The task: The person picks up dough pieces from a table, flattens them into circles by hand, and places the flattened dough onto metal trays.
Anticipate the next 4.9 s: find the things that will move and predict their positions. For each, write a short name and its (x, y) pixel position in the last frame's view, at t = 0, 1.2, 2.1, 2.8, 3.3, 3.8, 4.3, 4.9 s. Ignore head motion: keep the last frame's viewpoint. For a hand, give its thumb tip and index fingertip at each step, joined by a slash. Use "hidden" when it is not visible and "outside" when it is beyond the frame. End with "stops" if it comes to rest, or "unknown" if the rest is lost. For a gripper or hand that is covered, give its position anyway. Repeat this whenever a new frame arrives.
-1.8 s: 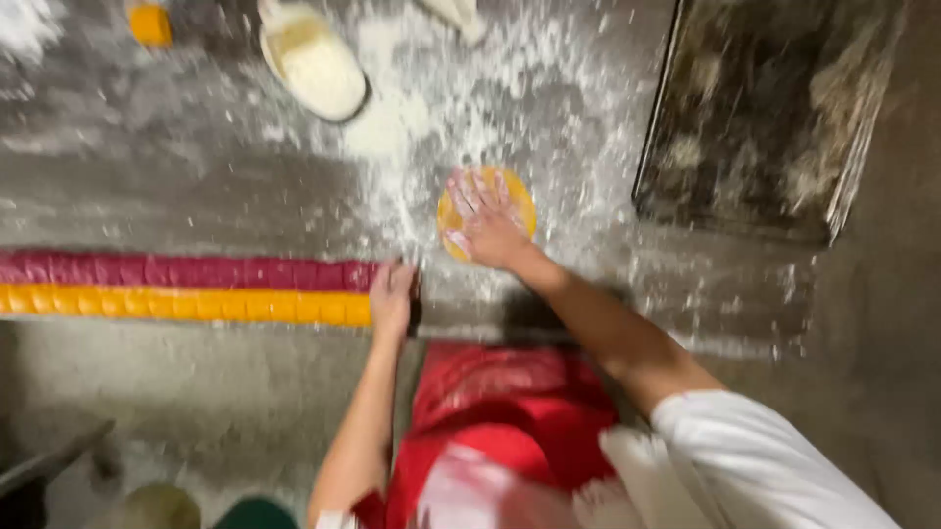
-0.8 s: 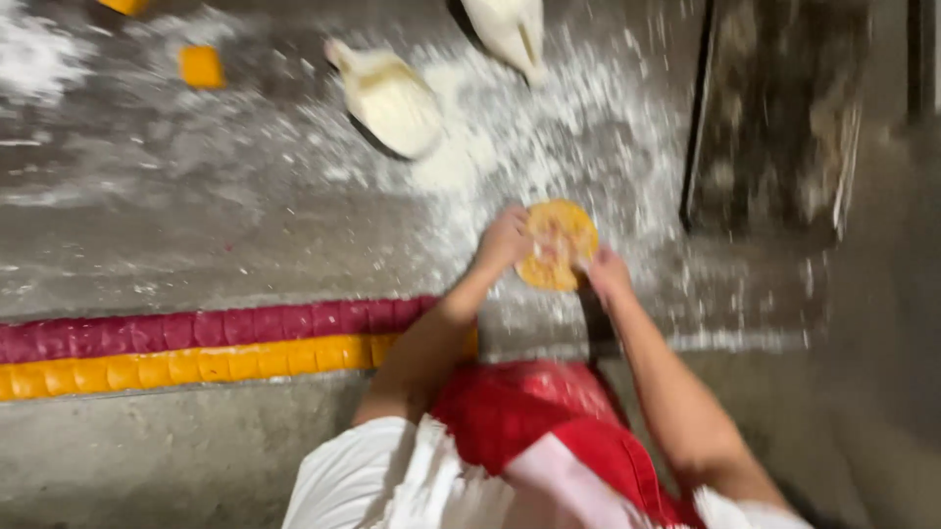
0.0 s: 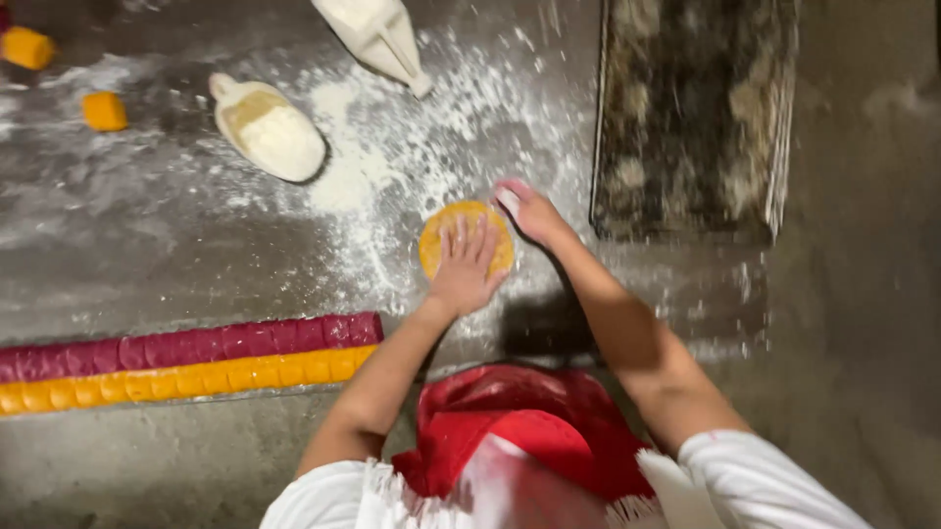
large orange dough disc with purple mottling: (466, 244) (449, 226) (475, 234) (483, 228) (457, 240) (436, 235) (452, 223) (456, 228)
left hand: (504, 271)/(492, 226) (344, 266)/(340, 246) (491, 303)/(494, 248) (534, 256)/(522, 207) (426, 214)/(418, 184) (392, 253)/(388, 231) (362, 280)/(358, 267) (383, 253)/(373, 224)
right hand: (500, 193)/(496, 188) (412, 239)/(429, 192) (538, 257)/(533, 246) (547, 226)/(552, 201) (469, 308)/(480, 256) (420, 316)/(415, 271) (412, 267)/(408, 223) (416, 261)/(416, 215)

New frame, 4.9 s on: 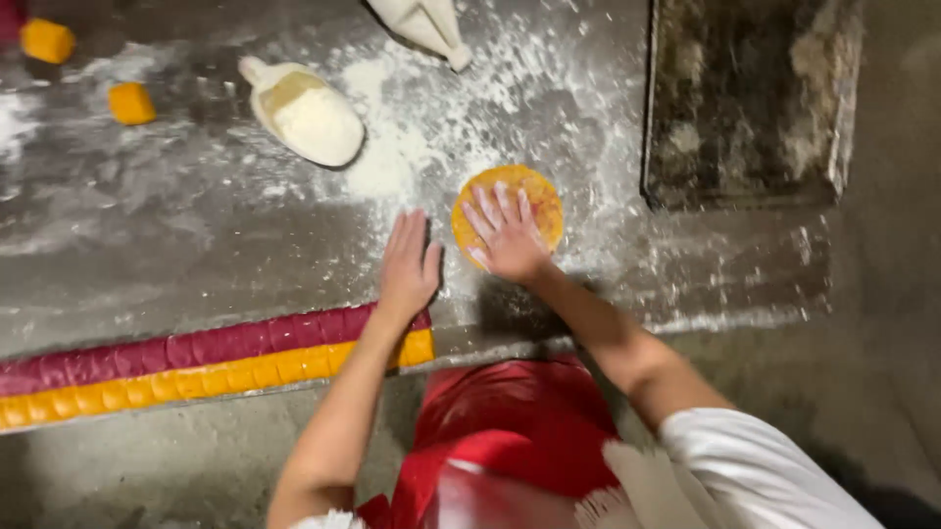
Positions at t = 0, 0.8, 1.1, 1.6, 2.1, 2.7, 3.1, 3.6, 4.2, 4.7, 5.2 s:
large orange dough disc with purple mottling: (507, 217) (506, 243) (510, 247) (512, 232) (502, 232) (491, 230) (513, 223) (488, 226) (493, 238) (498, 234) (537, 216)
left hand: (436, 243)/(425, 214) (540, 292)/(554, 248) (544, 295)/(560, 252) (525, 295)/(546, 255) (537, 277)/(554, 230) (421, 186)/(423, 149) (398, 252)/(389, 224) (483, 274)/(484, 222) (505, 310)/(533, 265) (464, 222)/(443, 201) (516, 221)/(515, 197)
right hand: (465, 250)/(466, 203) outside outside (618, 264)/(596, 247) (582, 253)/(590, 241) (469, 226)/(494, 180) (459, 233)/(473, 185) (583, 235)/(575, 226) (567, 250)/(593, 237) (535, 213)/(555, 195) (558, 218)/(547, 188)

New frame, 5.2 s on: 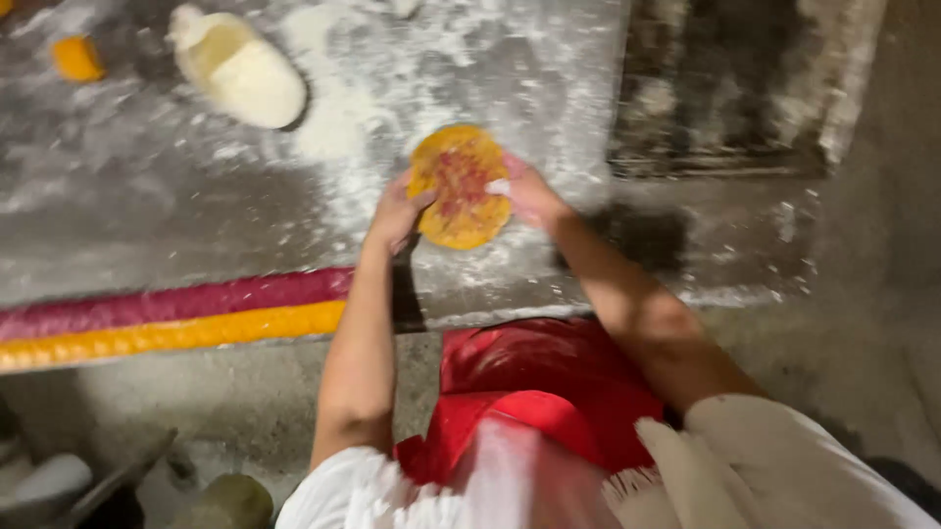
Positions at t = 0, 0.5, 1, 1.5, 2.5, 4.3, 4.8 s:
large orange dough disc with purple mottling: (460, 187) (697, 144) (736, 117) (735, 96) (731, 121) (793, 17) (793, 17)
left hand: (434, 195)/(435, 168) (708, 142)/(721, 103) (725, 90)/(708, 70) (730, 78)/(720, 62) (763, 76)/(757, 41) (413, 253)/(388, 230) (358, 354)/(338, 324)
right hand: (483, 188)/(473, 155) (821, 166)/(817, 109) (867, 82)/(890, 45) (865, 131)/(864, 118) (851, 108)/(899, 75) (906, 36)/(889, 25) (410, 294)/(399, 270)

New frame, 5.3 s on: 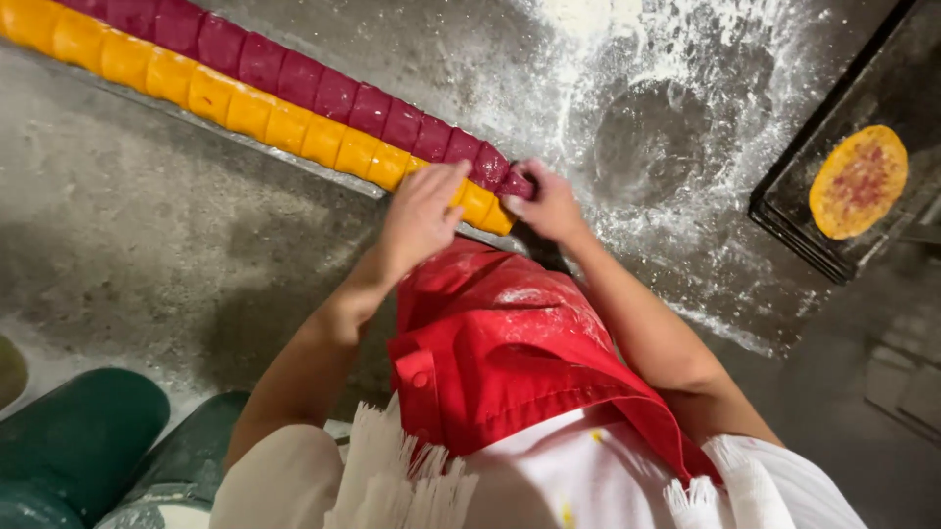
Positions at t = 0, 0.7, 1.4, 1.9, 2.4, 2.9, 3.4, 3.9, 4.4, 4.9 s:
purple dough piece: (518, 187) (774, 154) stops
orange dough piece: (500, 217) (495, 205) (487, 210) (482, 143) (534, 231) (476, 209) (653, 151) (644, 153) (690, 132) (629, 176)
left hand: (458, 209)/(468, 162) (525, 237)/(530, 225) (510, 216)/(497, 174) (516, 171)/(500, 113) (571, 248)/(548, 210) (525, 223)/(499, 186) (652, 160)/(678, 114) (579, 149)/(577, 113) (624, 146)/(620, 120) (643, 179)/(644, 160)
right hand: (512, 199)/(520, 171) (677, 100)/(689, 66) outside (750, 59)/(762, 29) (753, 109)/(797, 69) (677, 104)/(730, 54) (805, 39)/outside (653, 66)/(697, 24) (659, 100)/(668, 60) (669, 171)/(674, 151)

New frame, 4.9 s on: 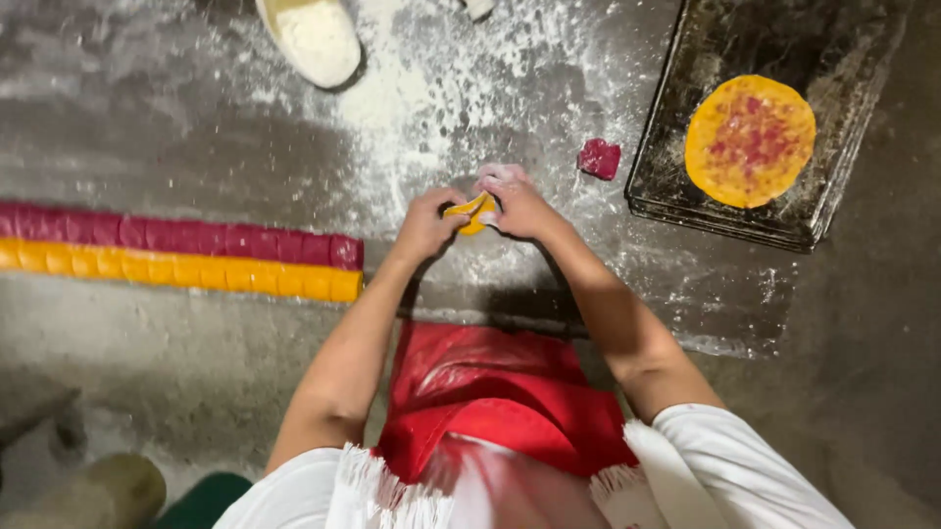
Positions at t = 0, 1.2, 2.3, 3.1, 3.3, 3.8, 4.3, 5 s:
purple dough piece: (598, 159) (533, 191) (475, 216) (449, 244) (421, 220) (403, 192) (463, 217) (437, 190)
orange dough piece: (470, 213) (382, 273) (405, 286) (399, 340) (349, 299) (304, 248) (451, 277) (430, 205)
left hand: (463, 217)/(458, 200) (421, 286)/(407, 244) (447, 308)/(434, 203) (445, 336)/(426, 235) (422, 300)/(406, 216) (381, 257)/(351, 171) (481, 284)/(444, 191) (441, 237)/(422, 204)
right hand: (486, 203)/(480, 185) (538, 171)/(509, 188) (440, 286)/(433, 255) (427, 303)/(401, 273) (382, 281)/(353, 230) (338, 284)/(332, 225) (495, 238)/(485, 196) (446, 221)/(440, 197)

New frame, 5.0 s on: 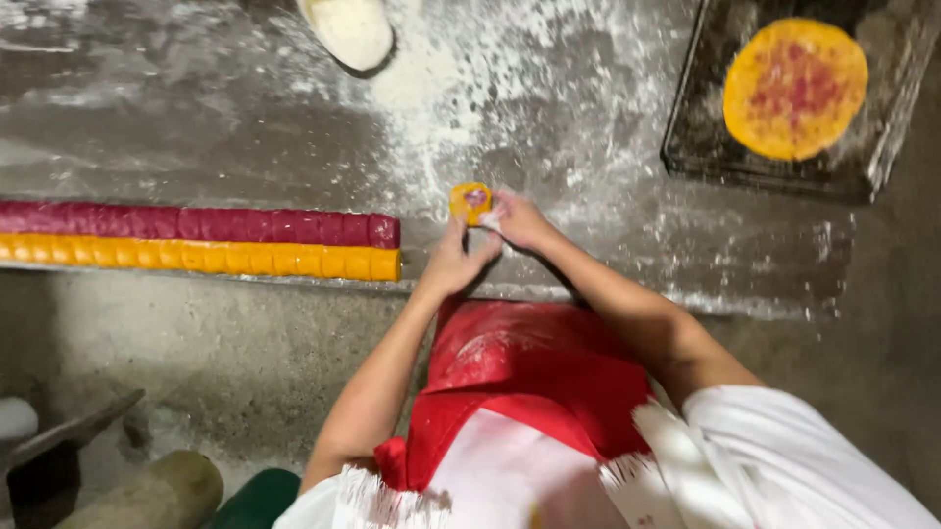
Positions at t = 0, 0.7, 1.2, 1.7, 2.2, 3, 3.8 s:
orange dough piece: (470, 203) (454, 208) (467, 197) (438, 194) (452, 213) (435, 106) hidden
left hand: (482, 235)/(463, 205) (457, 208)/(465, 189) (467, 204)/(476, 202) (388, 203)/(396, 194) (466, 237)/(471, 219) (429, 125)/(422, 106) (441, 180)/(440, 170)
right hand: (486, 221)/(479, 200) (470, 218)/(473, 187) (485, 207)/(485, 191) (443, 143)/(443, 107) (557, 191)/(584, 162) (474, 76)/(486, 13) (447, 167)/(455, 112)

